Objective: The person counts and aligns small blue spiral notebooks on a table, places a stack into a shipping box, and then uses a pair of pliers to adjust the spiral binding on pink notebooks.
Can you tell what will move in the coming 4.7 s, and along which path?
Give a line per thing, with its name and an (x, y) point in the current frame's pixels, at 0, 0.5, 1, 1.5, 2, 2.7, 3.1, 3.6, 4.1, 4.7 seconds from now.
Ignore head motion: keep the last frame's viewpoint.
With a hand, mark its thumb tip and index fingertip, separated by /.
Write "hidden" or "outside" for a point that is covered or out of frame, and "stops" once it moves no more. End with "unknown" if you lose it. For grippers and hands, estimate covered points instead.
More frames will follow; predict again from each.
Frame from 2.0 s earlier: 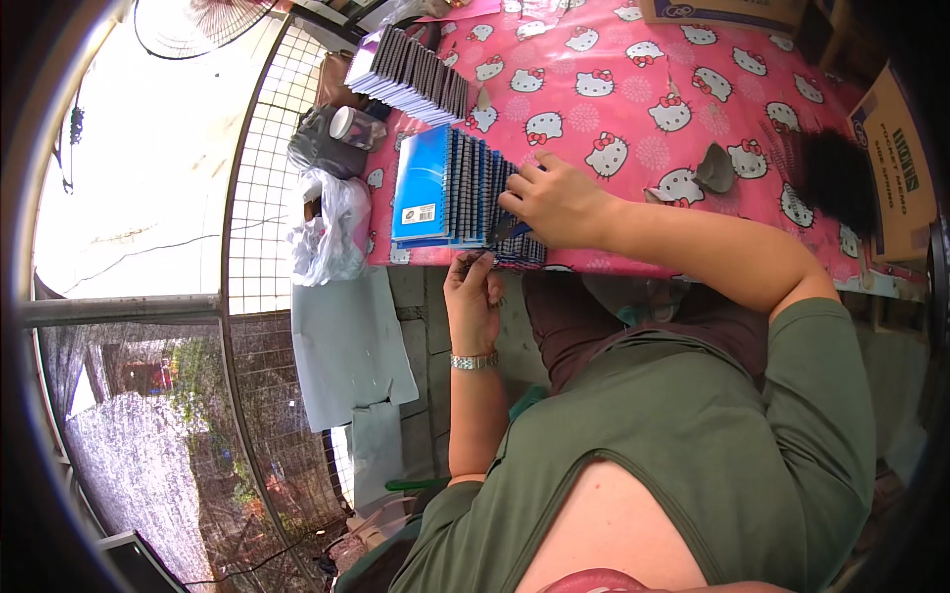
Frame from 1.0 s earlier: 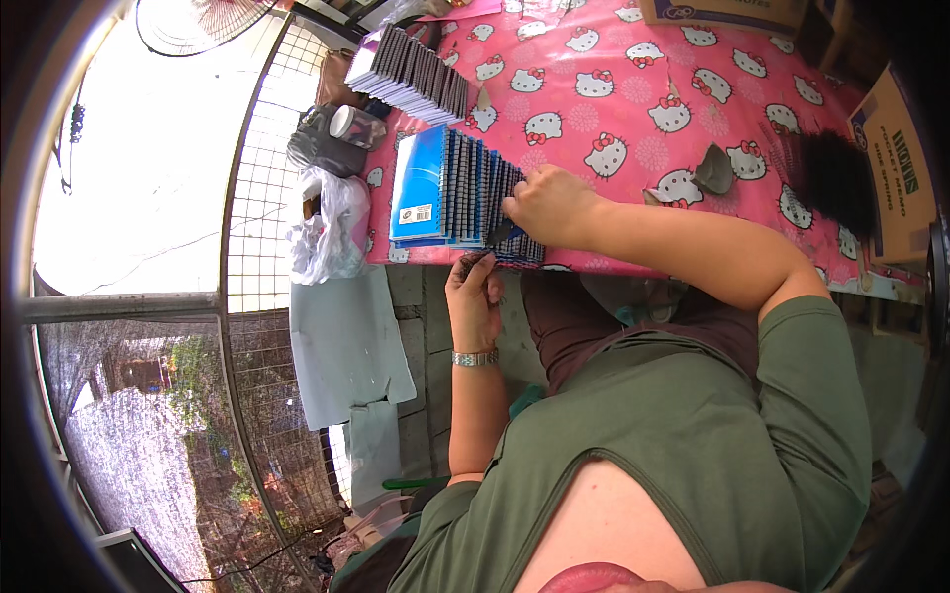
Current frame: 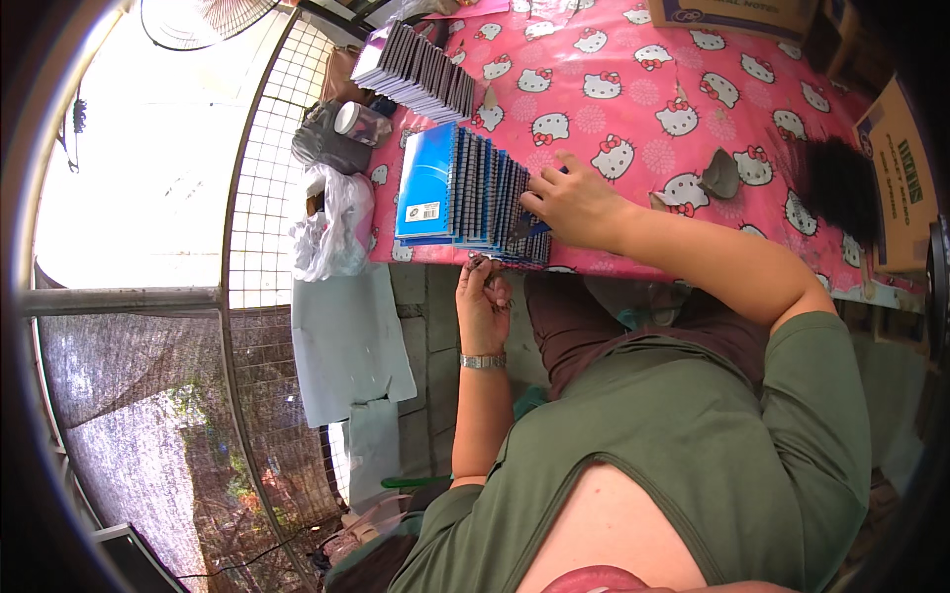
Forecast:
blue-handled pliers: (525, 227) (527, 233) (527, 235) (529, 237) (531, 237) (544, 232) (539, 237) (540, 239) (543, 243) (551, 242)
bunch of black spiral wire offcuts: (477, 262) (484, 262) (488, 265) (489, 265) (499, 264) (497, 266) (501, 265) (503, 265) stops
left hand: (485, 259)/(486, 262) (501, 260)/(492, 262) (505, 260)/(498, 263) (509, 261)/(497, 260) (520, 260)/(505, 260) (507, 261)/(498, 264) (520, 260)/(504, 261) (522, 261)/(508, 261) (524, 262)/(512, 262) (532, 262)/(515, 263)
right hand: (544, 210)/(536, 202) (546, 218)/(548, 213) (548, 222)/(549, 216) (548, 225)/(551, 221) (553, 222)/(554, 217) (554, 217)/(556, 212) (556, 226)/(561, 222) (557, 231)/(561, 229) (559, 236)/(563, 233) (566, 232)/(565, 228)

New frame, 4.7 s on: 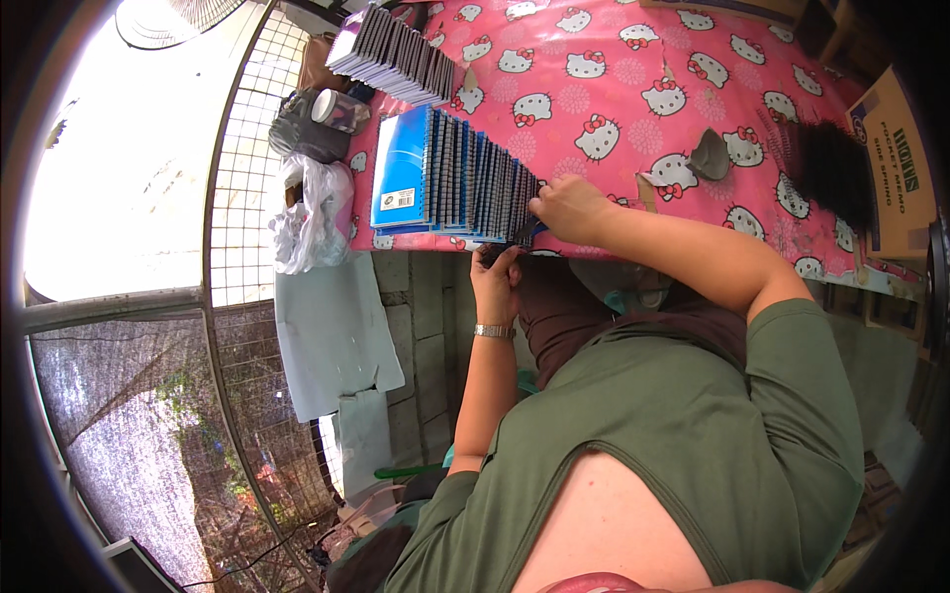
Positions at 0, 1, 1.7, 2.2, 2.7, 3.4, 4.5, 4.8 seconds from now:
blue-handled pliers: (534, 225) (535, 228) (544, 224) (543, 227) (542, 231) (548, 228) (552, 232) (551, 238)
bunch of black spiral wire offcuts: (491, 254) (496, 252) (498, 257) (500, 259) (508, 255) (505, 259) (514, 259) (520, 259)
left hand: (515, 247)/(498, 247) (518, 247)/(501, 248) (516, 251)/(500, 250) (521, 251)/(502, 248) (531, 248)/(508, 246) (525, 250)/(507, 250) (533, 251)/(514, 250) (542, 253)/(523, 249)
right hand: (549, 215)/(549, 211) (548, 219)/(552, 215) (555, 213)/(555, 206) (556, 217)/(560, 214) (554, 220)/(558, 215) (562, 219)/(565, 217) (563, 218)/(565, 213) (563, 228)/(567, 225)

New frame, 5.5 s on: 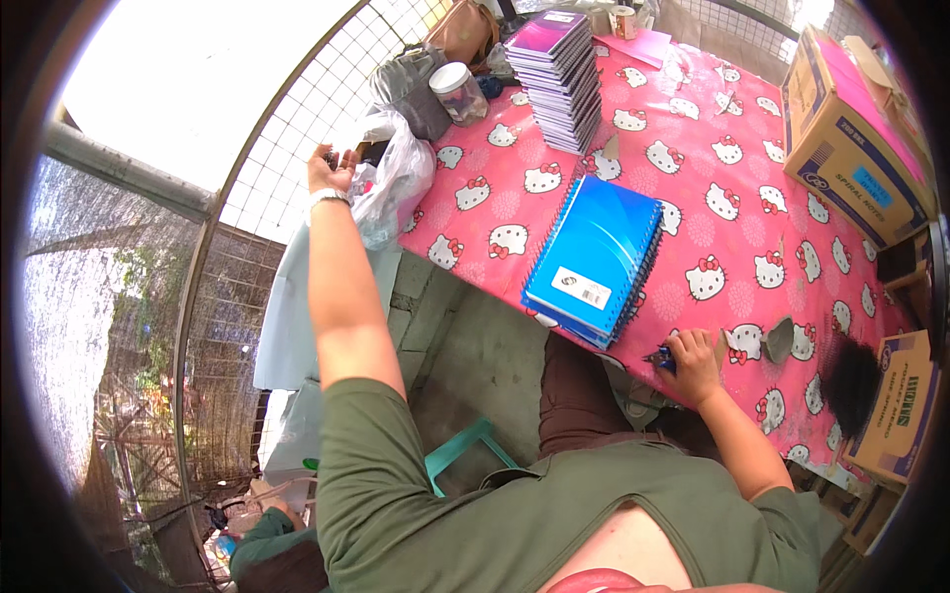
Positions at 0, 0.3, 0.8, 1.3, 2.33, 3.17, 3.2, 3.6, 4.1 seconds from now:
blue-handled pliers: (662, 359) (661, 362) (671, 362) (636, 341) (646, 330) (628, 343) (632, 342) (637, 336) (633, 334)
bunch of black spiral wire offcuts: (332, 159) (367, 149) hidden hidden hidden hidden hidden hidden hidden
left hand: (319, 149)/(328, 148) (387, 155)/(375, 154) (423, 133)/(395, 126) (629, 263)/(614, 239) (612, 286)/(624, 253) (608, 292)/(622, 255) stops
right hand: (662, 365)/(670, 345) (660, 369)/(668, 348) (672, 370)/(679, 345) (634, 364)/(646, 314) (645, 361)/(655, 315) (639, 366)/(635, 335) (642, 365)/(640, 331) (640, 353)/(631, 334) (638, 354)/(632, 332)

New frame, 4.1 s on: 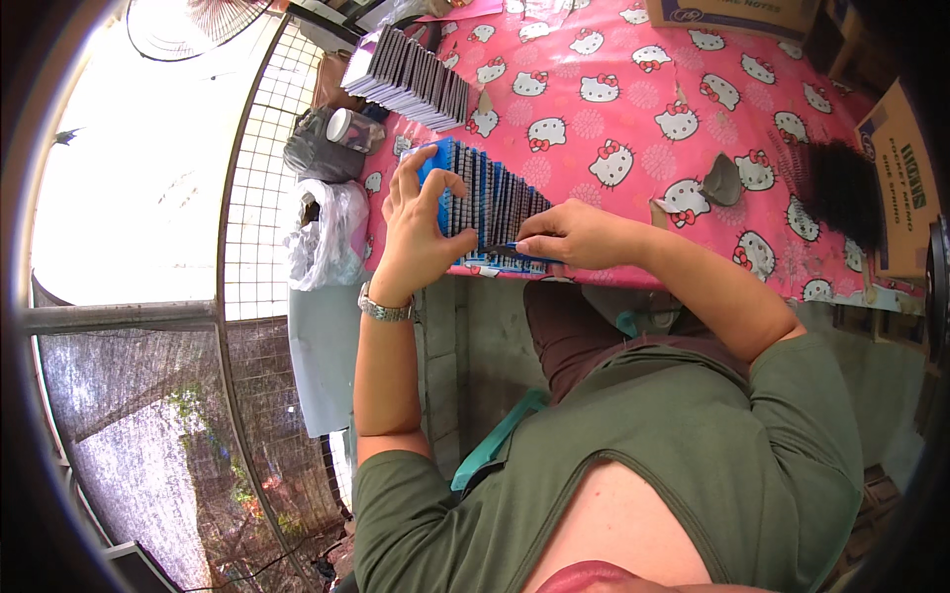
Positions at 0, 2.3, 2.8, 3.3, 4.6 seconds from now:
left hand: (467, 234)/(456, 190) (643, 269)/(784, 243) (589, 244)/(735, 223) (495, 281)/(609, 207) (466, 363)/(550, 332)

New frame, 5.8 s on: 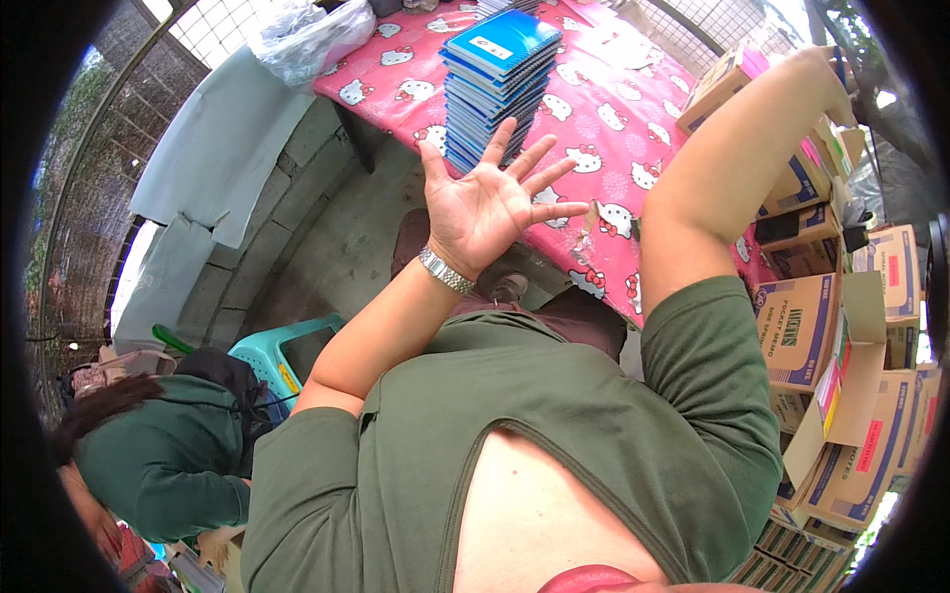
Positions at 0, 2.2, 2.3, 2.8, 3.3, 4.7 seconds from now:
blue-handled pliers: (840, 67) (870, 119) (866, 133) (836, 189) (833, 198) (682, 217)
left hand: (421, 141)/(521, 115) (396, 252)/(420, 232) (420, 274)/(401, 257) (526, 319)/(531, 319) (602, 315)/(608, 306) (544, 346)/(542, 328)
right hand: (844, 146)/(834, 112) (874, 179)/(880, 144) (864, 190)/(871, 158) (832, 235)/(839, 216) (819, 235)/(827, 219) (702, 227)/(694, 205)

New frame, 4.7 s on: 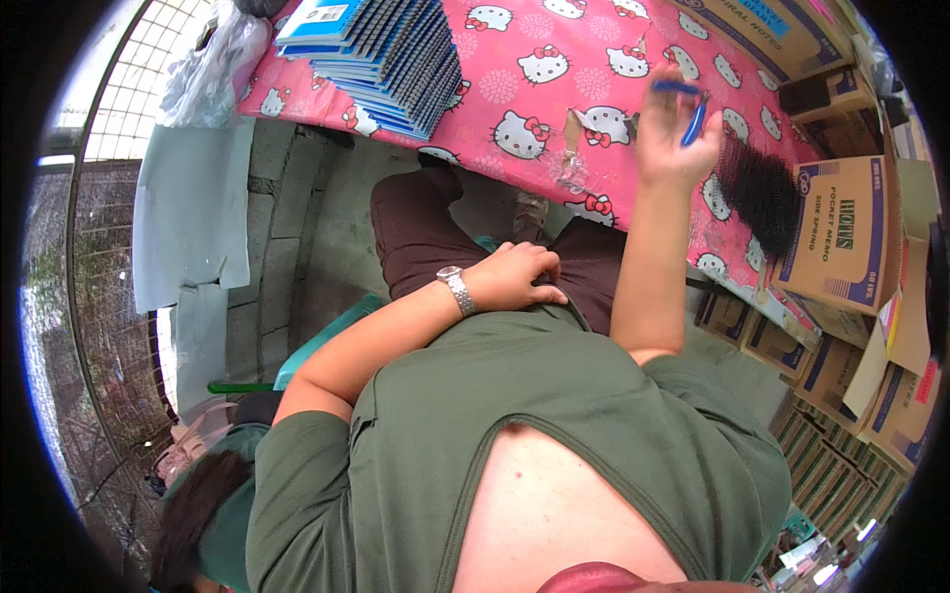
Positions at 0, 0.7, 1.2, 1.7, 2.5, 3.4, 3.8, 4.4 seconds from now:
blue-handled pliers: (689, 107) (544, 89) (620, 155) (460, 100) (421, 99) (415, 102) (430, 98) (412, 105)
left hand: (556, 300)/(551, 278) (452, 231)/(437, 212) (415, 202)/(400, 197) (395, 157)/(398, 157) (329, 92)/(317, 88) (358, 55)/(317, 15) (352, 55)/(318, 17) (349, 58)/(313, 20)
right hand: (718, 115)/(699, 89) (549, 96)/(536, 81) (636, 159)/(617, 135) (467, 118)/(461, 74) (417, 125)/(418, 78) (413, 120)/(419, 92) (428, 121)/(430, 83) (413, 109)/(417, 117)

